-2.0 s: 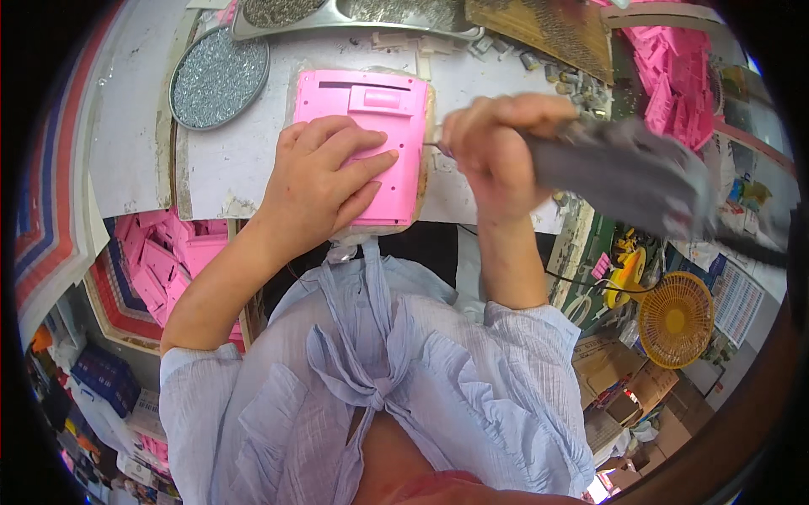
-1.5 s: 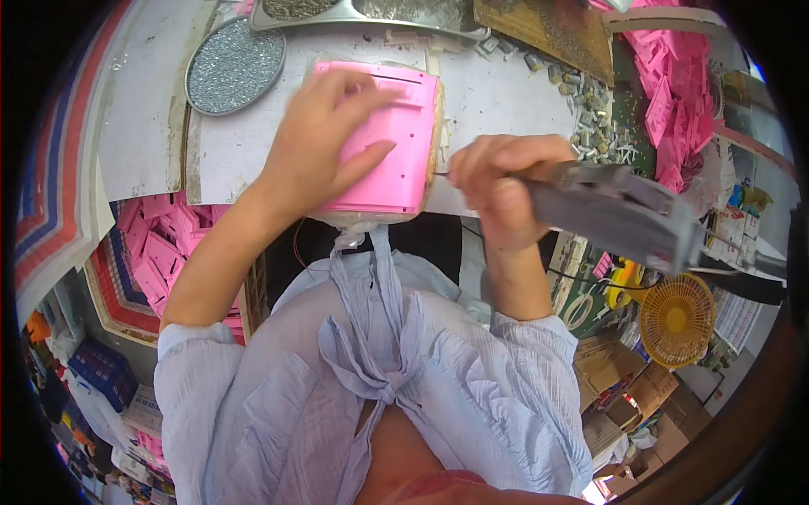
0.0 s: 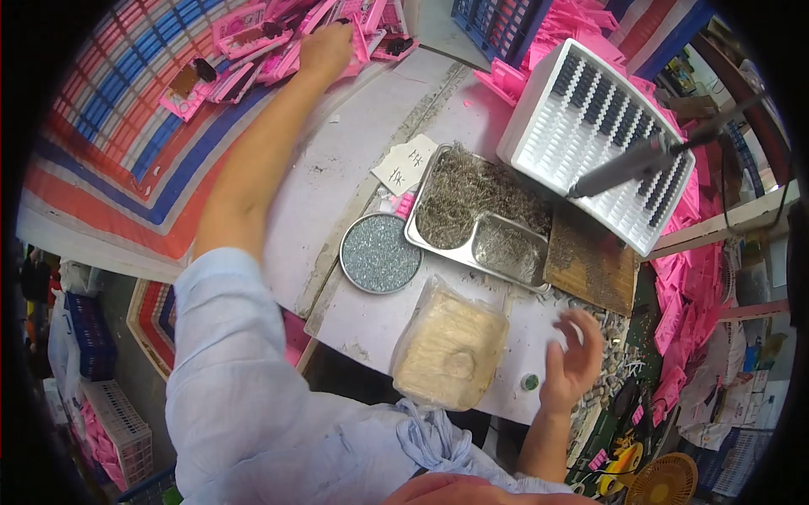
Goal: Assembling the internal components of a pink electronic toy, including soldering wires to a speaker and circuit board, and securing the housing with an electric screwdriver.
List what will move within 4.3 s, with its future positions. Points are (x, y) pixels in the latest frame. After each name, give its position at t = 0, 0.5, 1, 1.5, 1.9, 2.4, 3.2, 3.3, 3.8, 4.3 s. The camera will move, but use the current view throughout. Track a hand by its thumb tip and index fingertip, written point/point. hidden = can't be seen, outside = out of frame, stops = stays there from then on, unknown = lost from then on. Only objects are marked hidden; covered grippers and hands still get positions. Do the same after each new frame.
open pink toy housing with circuit board: (353, 45) (335, 124) (409, 277) (447, 339) (452, 348) (451, 347) (451, 348) (452, 347) stops
left hand: (349, 41)/(347, 37) (311, 138)/(317, 125) (370, 328)/(379, 319) (417, 394)/(431, 388) (450, 373)/(470, 340) (445, 369)/(466, 338) (450, 396)/(476, 375) (450, 400)/(474, 379) (396, 374)/(398, 369) (385, 402)/(391, 391)
right hand: (549, 341)/(572, 315) (507, 329)/(504, 321) (473, 297)/(438, 282) (478, 356)/(497, 343) (481, 367)/(498, 352) (461, 414)/(481, 365) (463, 412)/(489, 377) (465, 422)/(485, 385) (425, 393)/(434, 374) (404, 390)/(415, 381)

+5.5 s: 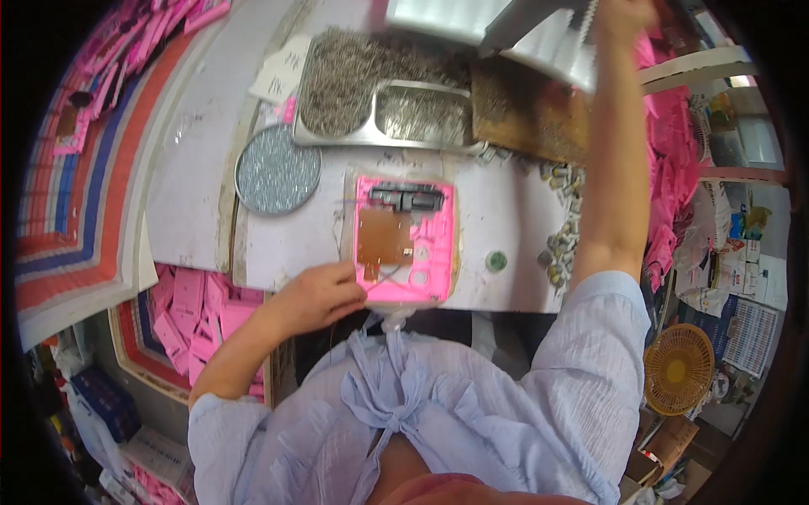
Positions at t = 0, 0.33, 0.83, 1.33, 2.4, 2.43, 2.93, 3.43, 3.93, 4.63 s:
flat white plastic piece: hidden hidden hidden hidden (529, 229) (525, 229) (511, 230) (499, 146) (515, 142) (446, 275)
left hand: (361, 306)/(355, 297) (357, 305)/(357, 295) (355, 305)/(358, 294) (345, 307)/(353, 293) (438, 102)/(439, 98) (435, 106)/(436, 102) (466, 112)/(468, 103) (452, 123)/(458, 105) (438, 130)/(444, 124) (411, 268)/(419, 268)
right hand: outside (439, 275)/(437, 266) (430, 288)/(429, 274) (469, 184)/(457, 169) (523, 240)/(529, 223) (519, 240)/(525, 222) (507, 240)/(509, 221) (488, 145)/(479, 149) (500, 154)/(495, 140) (457, 292)/(450, 262)

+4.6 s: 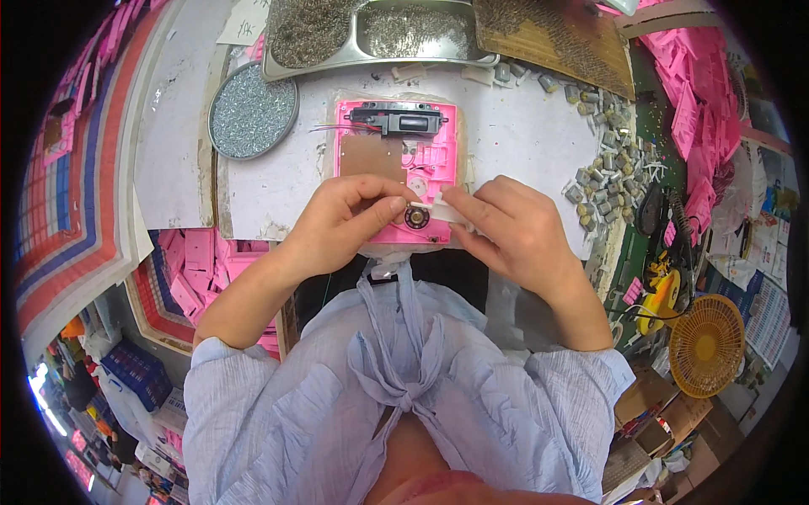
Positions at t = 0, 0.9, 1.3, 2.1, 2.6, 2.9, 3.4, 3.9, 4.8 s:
flat white plastic piece: (445, 210) (526, 224) (496, 211) (424, 189) (433, 190) (433, 190) (439, 190) (428, 189) hidden
small grey component: hidden hidden hidden hidden (583, 199) (567, 188) (565, 182) (565, 182) (507, 192)
left hand: (401, 203)/(413, 203) (438, 173)/(428, 167) (426, 174)/(421, 168) (392, 169)/(393, 145) (397, 207)/(415, 194) (393, 203)/(411, 193) (426, 180)/(431, 158) (426, 160)/(420, 160) (436, 179)/(432, 167)
right hand: (460, 231)/(448, 194) (513, 243)/(515, 209) (494, 227)/(498, 202) (444, 204)/(439, 184) (564, 200)/(573, 180) (551, 190)/(556, 172) (449, 204)/(455, 191) (446, 203)/(453, 191) (500, 198)/(507, 171)

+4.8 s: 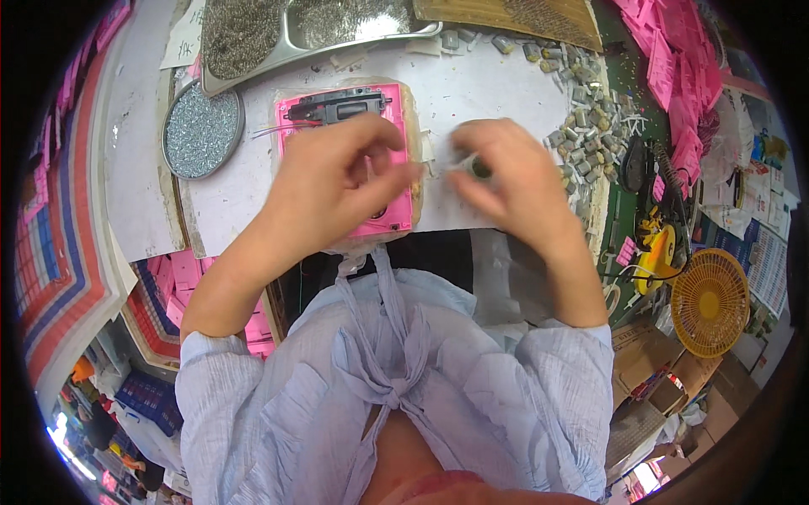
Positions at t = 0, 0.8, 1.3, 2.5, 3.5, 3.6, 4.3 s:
small grey component: (465, 164) (515, 130) (548, 144) (487, 163) (396, 219) (398, 217) (391, 219)
left hand: (388, 163)/(382, 151) (466, 122)/(483, 110) (501, 19)/(486, 9) (398, 206)/(406, 194) (380, 226)/(384, 215) (380, 226)/(386, 218) (372, 226)/(362, 215)
right hand: (464, 172)/(466, 142) (505, 153)/(500, 113) (527, 167)/(530, 125) (494, 172)/(485, 151) (410, 230)/(406, 184) (411, 234)/(407, 186) (413, 232)/(397, 220)

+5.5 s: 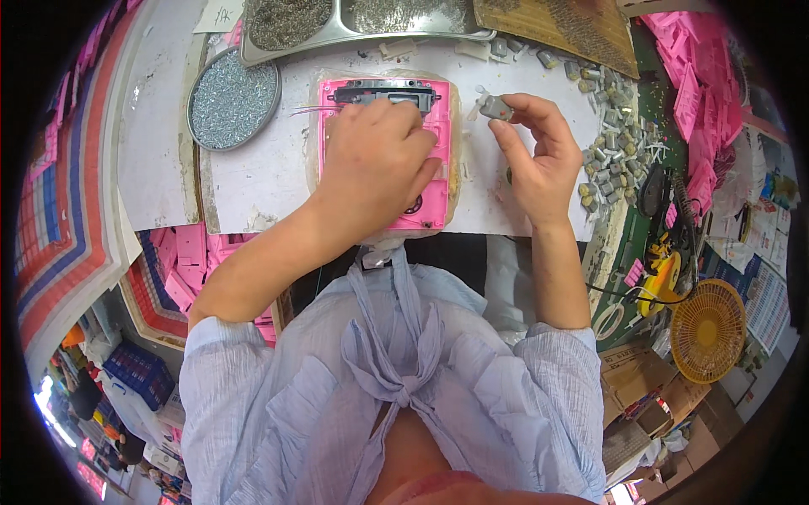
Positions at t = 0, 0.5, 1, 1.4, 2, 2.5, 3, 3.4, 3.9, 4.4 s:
small grey component: (494, 109) (435, 135) (433, 136) stops
black soldering iron: hidden hidden hidden hidden hidden hidden hidden (702, 262) (523, 221) (518, 204)
left hand: (428, 160)/(428, 147) (388, 207)/(398, 191) (343, 148)/(338, 140) (352, 156)/(345, 147) (359, 156)/(372, 120) (398, 139)/(402, 132) (391, 128)/(393, 122) (409, 143)/(410, 134) (415, 149)/(412, 139) (416, 138)/(412, 128)
right hand: (491, 125)/(503, 102) (443, 152)/(449, 127) (442, 146)/(442, 125) (386, 139)/(371, 126) (408, 138)/(403, 125) (424, 149)/(421, 138) (675, 254)/(676, 247) (701, 281)/(703, 267) (501, 221)/(516, 201) (494, 199)/(510, 180)

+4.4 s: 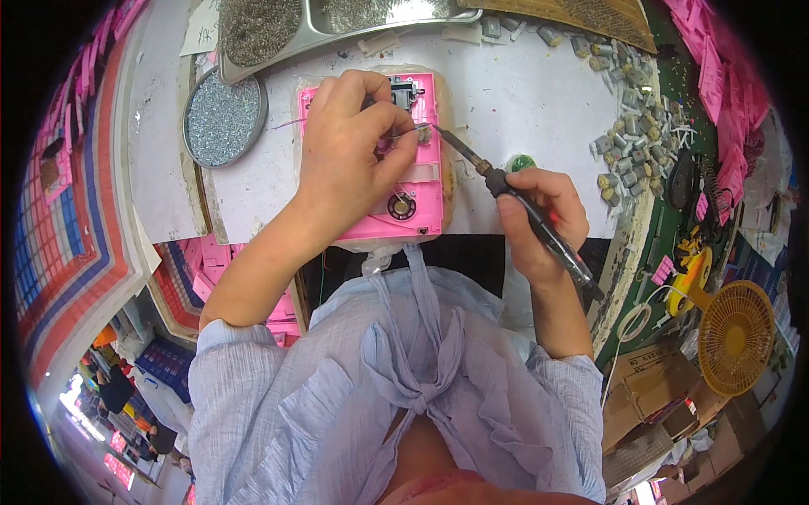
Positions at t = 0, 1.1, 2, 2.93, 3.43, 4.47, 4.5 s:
black soldering iron: (522, 205) (513, 206) (527, 207) (511, 215) (518, 219) (527, 223) (526, 222)
left hand: (406, 138)/(400, 128) (404, 137)/(402, 121) (405, 136)/(398, 122) (402, 154)/(403, 138) (403, 152)/(404, 137) (386, 160)/(384, 132) (378, 161)/(375, 129)
right hand: (495, 200)/(512, 177) (485, 202)/(499, 185) (501, 203)/(518, 185) (484, 211)/(497, 191) (492, 212)/(505, 195) (502, 213)/(519, 198) (503, 213)/(520, 198)

